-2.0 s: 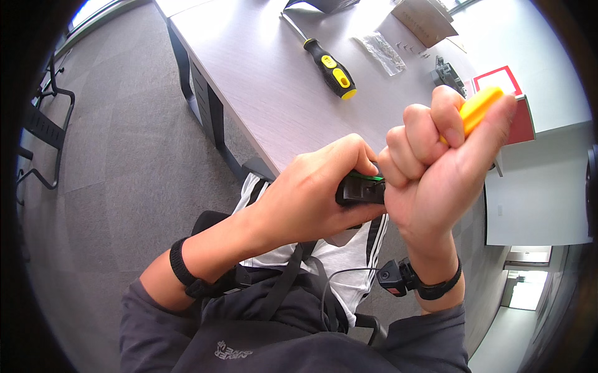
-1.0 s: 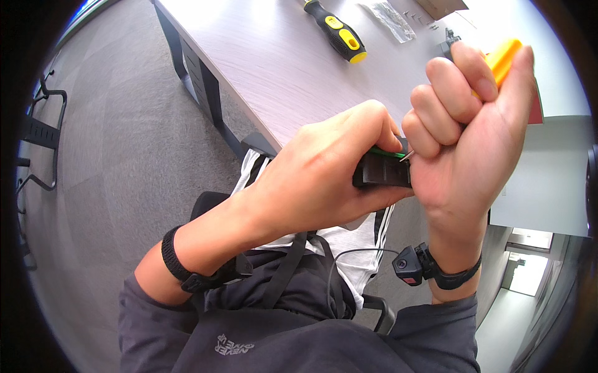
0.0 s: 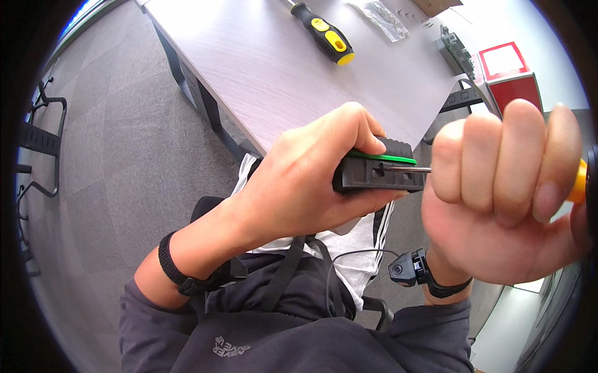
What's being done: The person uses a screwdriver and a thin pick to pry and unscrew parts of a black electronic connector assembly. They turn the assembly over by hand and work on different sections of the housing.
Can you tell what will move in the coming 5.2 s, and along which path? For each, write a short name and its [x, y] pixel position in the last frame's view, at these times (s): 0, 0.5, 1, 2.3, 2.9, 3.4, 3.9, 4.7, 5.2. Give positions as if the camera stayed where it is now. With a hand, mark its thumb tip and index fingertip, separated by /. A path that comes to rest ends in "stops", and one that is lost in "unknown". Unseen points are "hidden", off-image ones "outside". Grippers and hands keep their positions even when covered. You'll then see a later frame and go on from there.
black connector assembly with green seal: [378, 168] [379, 167] [374, 157] [349, 165] [393, 121] [390, 120] [386, 139] [382, 145] [393, 147]
small yellow flathead screwdriver: [500, 175] [497, 193] [476, 133] [472, 28] [463, 29] [462, 61] [474, 99] [481, 189] [512, 159]
left hand: [383, 193]/[370, 150] [384, 191]/[369, 153] [385, 181]/[362, 140] [386, 141]/[364, 106] [396, 109]/[371, 68] [395, 138]/[372, 99] [392, 157]/[370, 116] [370, 181]/[365, 158] [379, 179]/[369, 161]
right hand: [578, 162]/[519, 181] [580, 190]/[512, 207] [575, 106]/[509, 144] outside/[506, 34] outside/[486, 23] [484, 8]/[502, 59] unknown

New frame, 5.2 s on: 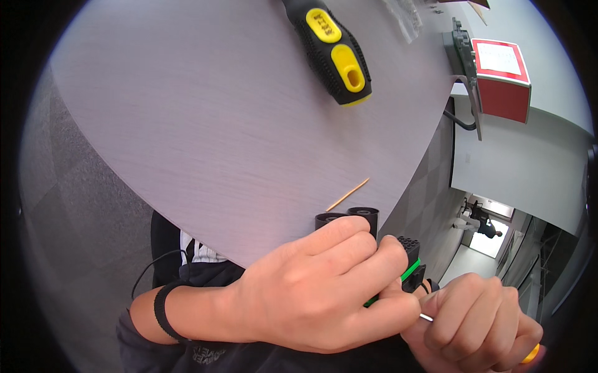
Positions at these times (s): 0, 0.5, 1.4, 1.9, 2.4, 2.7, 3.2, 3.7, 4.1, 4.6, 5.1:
black connector assembly with green seal: [397, 261] [393, 264] [402, 244] [413, 265] [394, 273] [388, 282] [382, 282] [401, 277] [405, 278] [403, 281] [392, 284]
small yellow flathead screwdriver: [477, 336] [491, 297] [500, 296] [470, 309] [461, 305] [462, 302] [465, 322] [416, 345] [416, 343] [453, 347] [450, 325]
left hand: [377, 288]/[374, 288] [370, 288]/[373, 285] [389, 280]/[386, 270] [392, 290]/[412, 274] [373, 291]/[407, 268] [372, 294]/[397, 274] [366, 294]/[386, 273] [386, 295]/[405, 280] [385, 295]/[400, 282] [381, 299]/[396, 288] [375, 295]/[396, 287]

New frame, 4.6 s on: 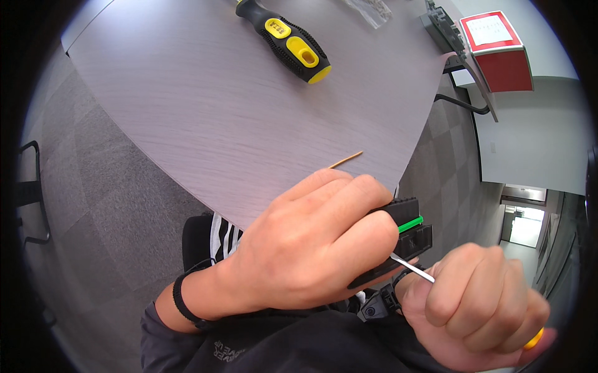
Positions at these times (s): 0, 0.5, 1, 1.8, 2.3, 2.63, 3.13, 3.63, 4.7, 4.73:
black connector assembly with green seal: [400, 235] [387, 236] [382, 239] [372, 245] [367, 250] [371, 252] [362, 254] [358, 257] [371, 250] [373, 250]
small yellow flathead screwdriver: [467, 300] [465, 283] [448, 295] [454, 268] [438, 277] [439, 270] [424, 274] [434, 282] [476, 248] [477, 250]
left hand: [389, 263]/[384, 232] [383, 258]/[378, 224] [375, 267]/[370, 233] [362, 275]/[371, 234] [357, 278]/[366, 234] [364, 279]/[363, 237] [360, 285]/[354, 241] [359, 287]/[357, 243] [369, 272]/[369, 237] [369, 271]/[370, 237]

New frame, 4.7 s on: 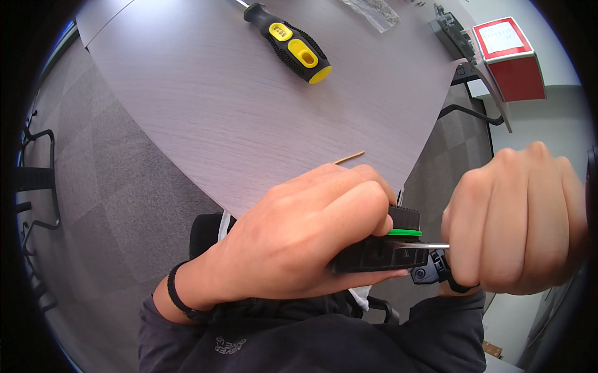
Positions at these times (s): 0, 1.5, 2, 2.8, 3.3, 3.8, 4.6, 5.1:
small yellow flathead screwdriver: [486, 246] [494, 239] [483, 252] [464, 263] [462, 269] [462, 269] [453, 279] [455, 283]
right hand: [533, 250]/[547, 233] [528, 292]/[536, 256] [563, 254]/[527, 259] [564, 269]/[514, 274] [561, 274]/[513, 276] [558, 281]/[517, 275] [550, 290]/[505, 290] [547, 302]/[506, 295]

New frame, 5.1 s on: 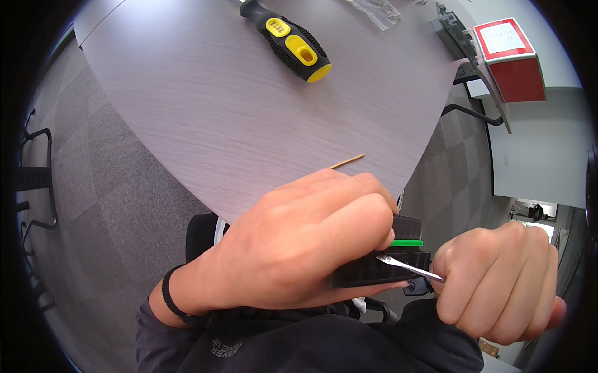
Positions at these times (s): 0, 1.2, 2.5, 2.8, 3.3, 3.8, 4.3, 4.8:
black connector assembly with green seal: hidden [390, 248] [371, 207] [371, 211] [375, 215] [393, 195] [370, 212] [368, 214]
small yellow flathead screwdriver: [462, 286] [480, 286] [432, 306] [429, 302] [418, 300] [445, 280] [430, 303] [428, 303]
right hand: [553, 305]/[511, 298] [543, 323]/[527, 297] outside/[438, 354] outside/[442, 350] outside/[413, 354] [497, 363]/[449, 334] [441, 340]/[447, 335] [471, 361]/[442, 339]

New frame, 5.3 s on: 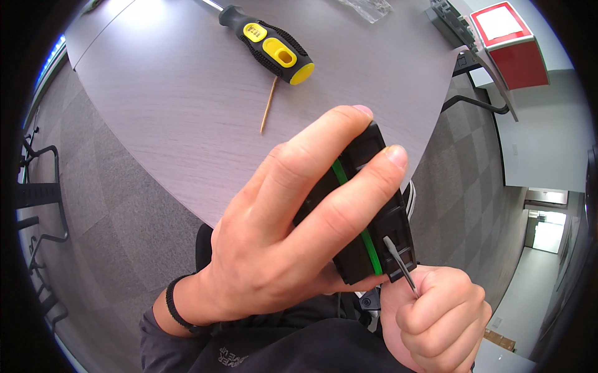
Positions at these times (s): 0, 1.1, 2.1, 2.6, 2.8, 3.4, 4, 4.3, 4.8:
black connector assembly with green seal: [360, 214] [356, 219] [347, 221] [352, 225] [353, 218] [347, 212] [431, 255] [464, 266] [488, 258]
small yellow flathead screwdriver: hidden [426, 301] [420, 309] [421, 310] [411, 302] [479, 300] [478, 304] [475, 307] [486, 271]
left hand: [402, 269]/[391, 153] [400, 273]/[386, 157] [396, 281]/[381, 158] [397, 282]/[380, 158] [390, 282]/[381, 154] [363, 255]/[381, 160] [417, 155]/[475, 207] [491, 194]/[471, 236] [512, 188]/[496, 233]

